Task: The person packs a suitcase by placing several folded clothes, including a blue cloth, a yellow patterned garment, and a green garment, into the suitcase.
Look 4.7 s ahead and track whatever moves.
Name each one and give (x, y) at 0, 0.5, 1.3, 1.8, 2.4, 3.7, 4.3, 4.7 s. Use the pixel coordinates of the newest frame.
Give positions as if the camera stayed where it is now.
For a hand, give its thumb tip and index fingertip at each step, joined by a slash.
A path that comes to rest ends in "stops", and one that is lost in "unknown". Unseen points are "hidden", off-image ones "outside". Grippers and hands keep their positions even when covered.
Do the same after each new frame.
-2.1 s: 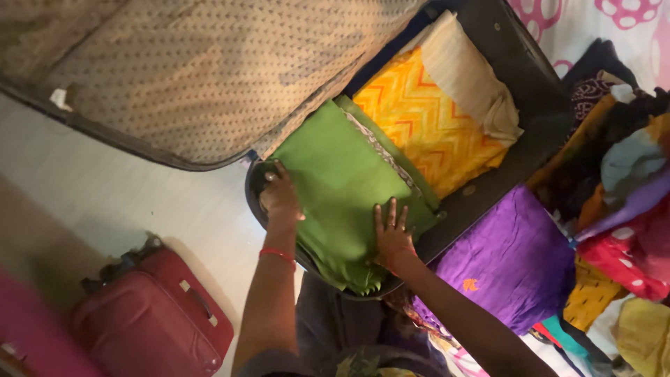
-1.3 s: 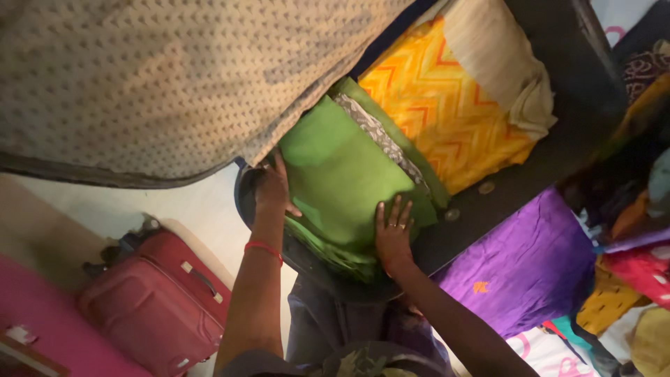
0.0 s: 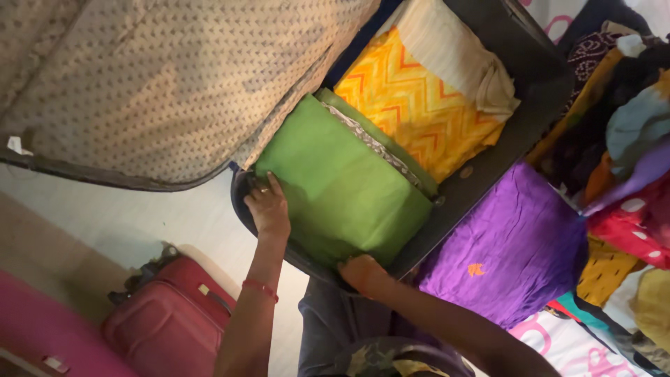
green folded garment: (340, 183) (336, 186) (338, 177) (309, 202) stops
purple folded garment: (505, 249) (505, 249) (505, 249) (505, 249) (502, 270) (509, 316) (437, 179) (426, 108)
left hand: (277, 202)/(266, 171) (336, 168)/(311, 132) (334, 161)/(313, 127) (368, 200)/(359, 178) (448, 276)/(432, 246) (489, 343)/(489, 321) (406, 238)/(395, 218) (419, 168)/(408, 160)
right hand: (356, 278)/(347, 268) (325, 243)/(326, 199) (330, 238)/(330, 199) (368, 239)/(366, 225) (511, 291)/(508, 286) (574, 316)/(526, 295) (486, 162)/(505, 113) (460, 84)/(476, 54)

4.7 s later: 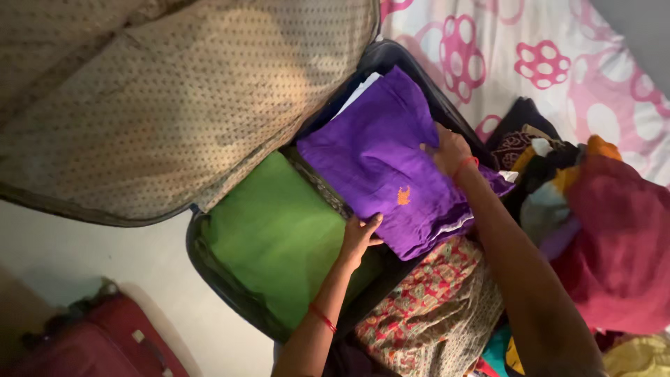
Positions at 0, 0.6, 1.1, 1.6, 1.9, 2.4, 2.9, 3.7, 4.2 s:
purple folded garment: (389, 162) (373, 153) (372, 153) (373, 154) (371, 158) (372, 144) stops
red and cream paisley garment: (434, 309) (434, 309) (434, 309) (434, 309) (434, 309) (434, 309) (434, 309) (431, 320) (444, 326)
left hand: (380, 216)/(372, 207) (371, 213)/(343, 197) (365, 193)/(347, 147) (357, 195)/(347, 153) (365, 226)/(360, 196) (395, 336)/(398, 314) (378, 318)/(365, 311) (396, 357)/(388, 339) (453, 373)/(448, 361)
right hand: (420, 146)/(435, 122) (405, 144)/(410, 118) (385, 162)/(414, 129) (399, 167)/(426, 142) (421, 171)/(440, 158) (443, 301)/(439, 293) (427, 341)/(440, 334) (427, 364)/(440, 352) outside/(442, 365)

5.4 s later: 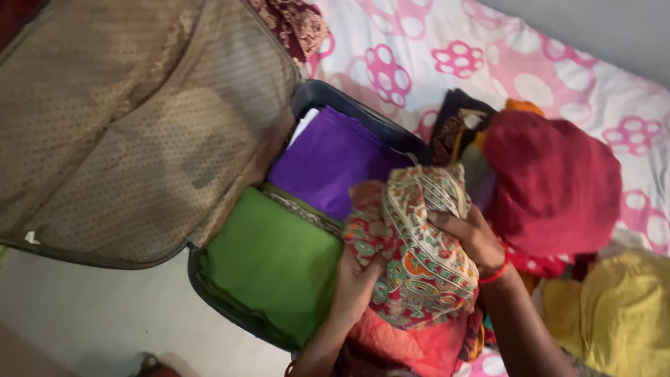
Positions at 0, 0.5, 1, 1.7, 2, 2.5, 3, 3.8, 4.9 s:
red and cream paisley garment: (414, 243) (326, 155) (321, 162) (323, 172) (322, 172) (323, 165) (330, 161) stops
coral cloth with leaf motifs: (408, 343) (408, 343) (408, 343) (408, 343) (408, 343) (408, 343) (408, 343) (423, 289) (435, 312)
left hand: (382, 256)/(379, 238) (343, 197)/(336, 190) (337, 215)/(327, 205) (336, 137)/(322, 120) (335, 131)/(319, 118) (328, 136)/(320, 116) (352, 226)/(348, 201) (388, 316)/(395, 295) (390, 294)/(390, 285)
right hand: (434, 219)/(422, 194) (364, 152)/(365, 152) (376, 166)/(374, 140) (359, 196)/(373, 156) (355, 196)/(374, 160) (359, 191)/(377, 155) (396, 214)/(394, 206) (458, 325)/(469, 323) (438, 321)/(431, 308)

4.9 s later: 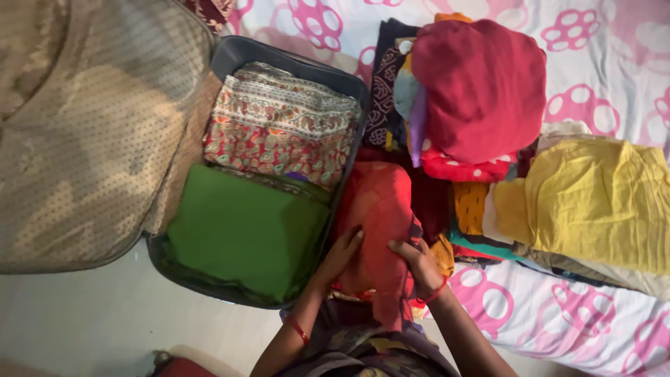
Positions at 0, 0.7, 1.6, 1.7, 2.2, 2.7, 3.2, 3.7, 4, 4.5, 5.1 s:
coral cloth with leaf motifs: (377, 230) (353, 235) (280, 133) (283, 136) (275, 132) (271, 126) (269, 119) (264, 123) (265, 121) (264, 114) (268, 127)
left hand: (356, 235)/(359, 228) (292, 248)/(315, 237) (296, 173)/(293, 173) (303, 173)/(299, 173) (292, 177)/(274, 182) (256, 128)/(227, 112) (264, 124)/(233, 112) (277, 90)/(254, 69) (275, 87)/(254, 69) (260, 132)/(229, 118) (257, 156)/(226, 136)
right hand: (395, 244)/(389, 234) (387, 218)/(371, 204) (312, 88)/(310, 82) (317, 93)/(316, 88) (332, 100)/(325, 87) (304, 118)/(322, 98) (307, 108)/(320, 87) (302, 108)/(316, 91) (304, 108)/(318, 91) (312, 129)/(326, 103) (313, 174)/(324, 133)

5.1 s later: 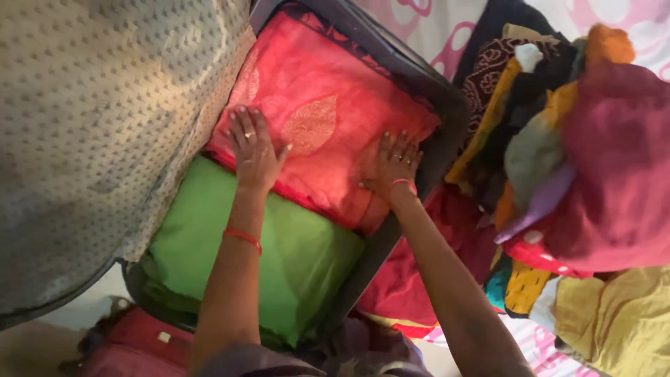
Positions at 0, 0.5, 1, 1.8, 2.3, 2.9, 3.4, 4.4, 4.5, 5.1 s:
maroon folded garment: (424, 262) (424, 262) (424, 262) (443, 259) (447, 269) (447, 270) (507, 367) (319, 118) (324, 112) (316, 125)
left hand: (291, 147)/(252, 109) (369, 261)/(366, 233) (369, 291)/(345, 264) (407, 296)/(395, 284) (423, 307)/(420, 288) (455, 330)/(443, 305) outside/(471, 362) (339, 194)/(330, 179) (353, 192)/(343, 183) (346, 213)/(342, 224)
right hand: (360, 184)/(390, 132) (381, 261)/(374, 248) (390, 320)/(395, 297) (422, 311)/(425, 290) (448, 341)/(450, 314) (478, 306)/(462, 285) outside/(575, 354) (405, 92)/(402, 80) (406, 99)/(404, 89) (381, 98)/(400, 60)

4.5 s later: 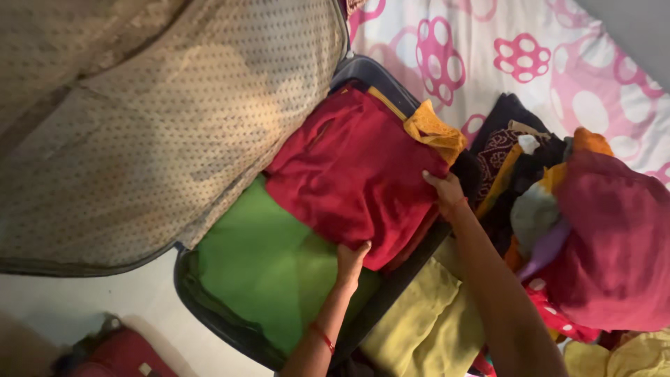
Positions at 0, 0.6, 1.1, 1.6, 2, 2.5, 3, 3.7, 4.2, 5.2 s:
maroon folded garment: (358, 173) (350, 180) (346, 178) (351, 171) (352, 172) (355, 164) (351, 169) (364, 178) stops
left hand: (371, 240)/(362, 234) (360, 261)/(354, 272) (363, 224)/(352, 231) (360, 137)/(350, 104) (360, 135)/(349, 105) (333, 196)/(303, 166) (330, 188)/(299, 156) (394, 344)/(392, 305) (394, 369)/(394, 343) (395, 347)/(388, 333)
right hand: (424, 173)/(423, 166) (405, 169)/(422, 145) (412, 166)/(428, 152) (391, 162)/(413, 143) (392, 160)/(409, 144) (386, 201)/(417, 167) (387, 196)/(418, 163) (442, 325)/(442, 317) (373, 367)/(382, 341) outside

